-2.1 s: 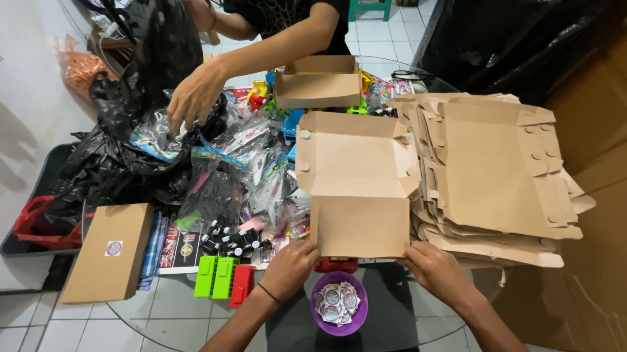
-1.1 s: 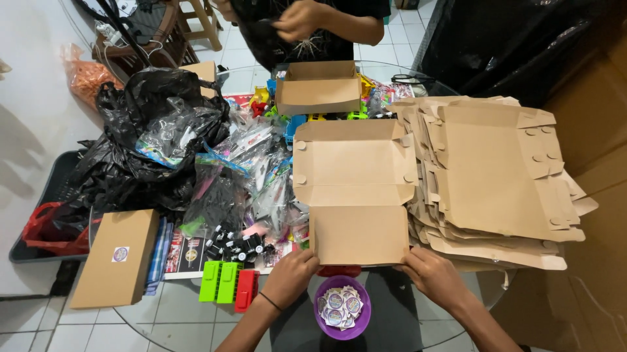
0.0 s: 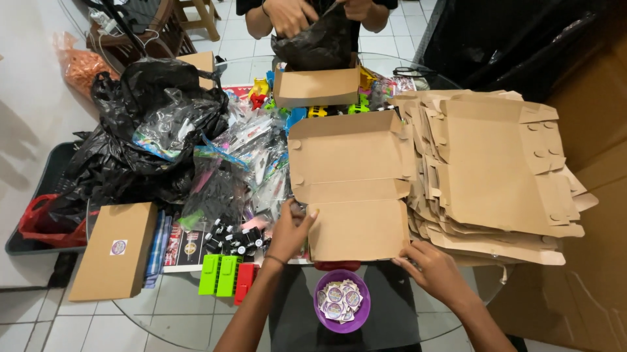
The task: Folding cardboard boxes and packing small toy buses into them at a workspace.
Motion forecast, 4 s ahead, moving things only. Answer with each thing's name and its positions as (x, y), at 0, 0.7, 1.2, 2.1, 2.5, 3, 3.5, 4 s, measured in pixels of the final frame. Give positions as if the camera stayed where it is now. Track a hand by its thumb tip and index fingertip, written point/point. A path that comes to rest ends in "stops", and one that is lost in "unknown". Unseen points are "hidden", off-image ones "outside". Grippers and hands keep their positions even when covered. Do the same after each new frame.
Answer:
brown cardboard box blank with hinged lid: (353, 188) (348, 179) (352, 179) (358, 179) (356, 189) (360, 184) (380, 135) (375, 164)
left hand: (316, 213)/(295, 199) (309, 211)/(306, 196) (314, 212)/(308, 196) (313, 204)/(307, 200) (314, 203)/(311, 182) (314, 196)/(326, 178) (279, 183)/(245, 156) (343, 224)/(333, 201)
right hand: (397, 263)/(404, 262) (397, 235)/(399, 222) (314, 188)/(316, 174) (321, 197)/(314, 192) (329, 193)/(321, 178) (394, 134)/(395, 111) (470, 124)/(470, 129) (432, 187)/(438, 188)

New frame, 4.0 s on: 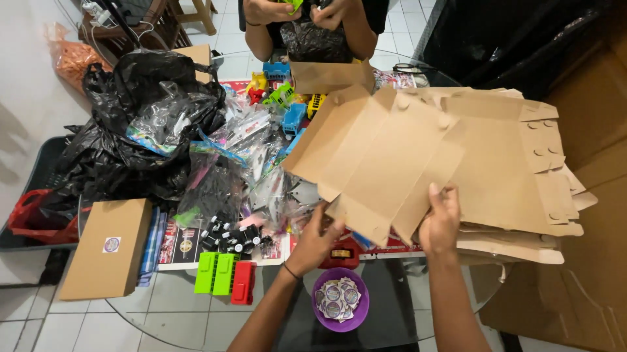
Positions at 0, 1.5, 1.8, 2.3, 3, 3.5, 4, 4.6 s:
brown cardboard box blank with hinged lid: (377, 161) (355, 170) (351, 172) (350, 174) (352, 176) (354, 178) (356, 175) (357, 173)
left hand: (345, 221)/(334, 198) (305, 196)/(291, 181) (306, 223)/(294, 208) (313, 237)/(305, 207) (306, 221)/(300, 223) (307, 222)/(309, 232) (312, 232)/(315, 233) (309, 227)/(316, 228)
right hand: (435, 185)/(441, 186) (402, 231)/(410, 217) (393, 236)/(402, 219) (399, 235)/(410, 217) (318, 249)/(320, 228) (308, 246)/(312, 230) (317, 226)/(317, 229) (321, 224)/(321, 230)

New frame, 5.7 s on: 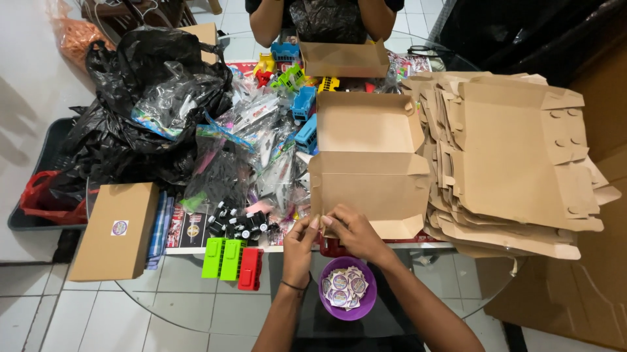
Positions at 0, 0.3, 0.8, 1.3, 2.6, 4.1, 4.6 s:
brown cardboard box blank with hinged lid: (369, 164) (370, 163) (371, 163) (374, 167) (354, 172) (347, 172) (352, 169)
left hand: (321, 217)/(325, 215) (319, 217)/(323, 218) (317, 216)/(321, 222) (322, 225)/(320, 212) (311, 208)/(305, 195) (310, 232)/(299, 203) (317, 221)/(296, 198)
right hand: (324, 218)/(324, 226) (325, 216)/(325, 225) (325, 215)/(324, 224) (325, 217)/(319, 210) (322, 232)/(311, 231) (417, 202)/(421, 189) (416, 187)/(420, 177)

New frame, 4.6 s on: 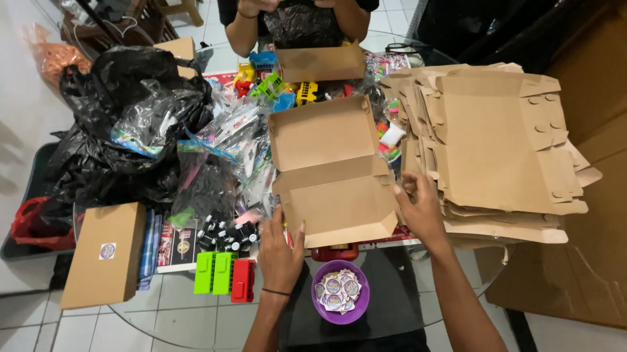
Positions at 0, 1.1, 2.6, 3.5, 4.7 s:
left hand: (301, 227)/(279, 206) (369, 105)/(367, 104) (369, 117)/(375, 112) (282, 194)/(263, 179) (278, 205)/(277, 193)
right hand: (396, 186)/(401, 175) (373, 115)/(371, 107) (375, 107)/(380, 108) (385, 111)/(388, 115) (389, 204)/(400, 174)

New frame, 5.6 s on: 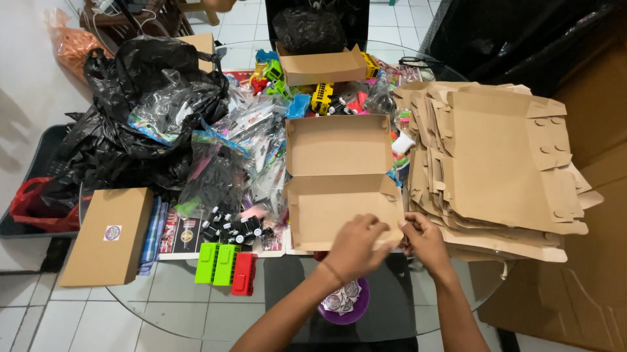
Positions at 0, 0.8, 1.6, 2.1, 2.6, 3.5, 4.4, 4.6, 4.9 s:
left hand: (392, 248)/(390, 230) (392, 229)/(398, 223) (390, 227)/(393, 219) (391, 230)/(393, 221) (390, 234)/(394, 219) (387, 235)/(389, 216) (390, 235)/(394, 221) stops

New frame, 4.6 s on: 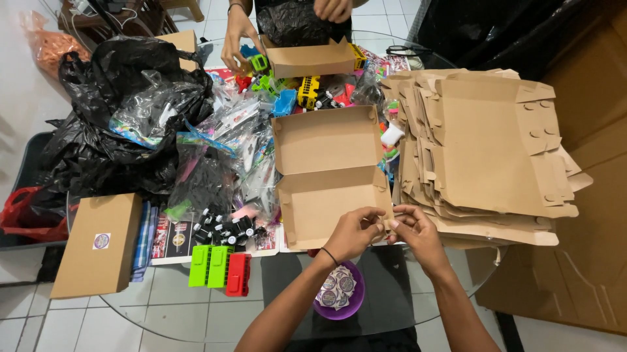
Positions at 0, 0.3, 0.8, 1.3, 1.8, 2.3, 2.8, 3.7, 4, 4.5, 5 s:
left hand: (380, 227)/(384, 214) (383, 227)/(387, 214) (384, 225)/(389, 212) (378, 230)/(390, 208) (346, 227)/(349, 206) (300, 240)/(301, 209) (293, 249)/(299, 239) (297, 247)/(299, 241) (298, 246)/(301, 237) stops
right hand: (393, 222)/(396, 209) (392, 224)/(395, 211) (394, 222)/(392, 211) (389, 222)/(396, 204) (397, 229)/(399, 204) (385, 230)/(379, 218) (385, 242)/(383, 234) (320, 220)/(303, 212) (324, 217)/(313, 210) (325, 218)/(314, 208) (316, 202)/(320, 206)

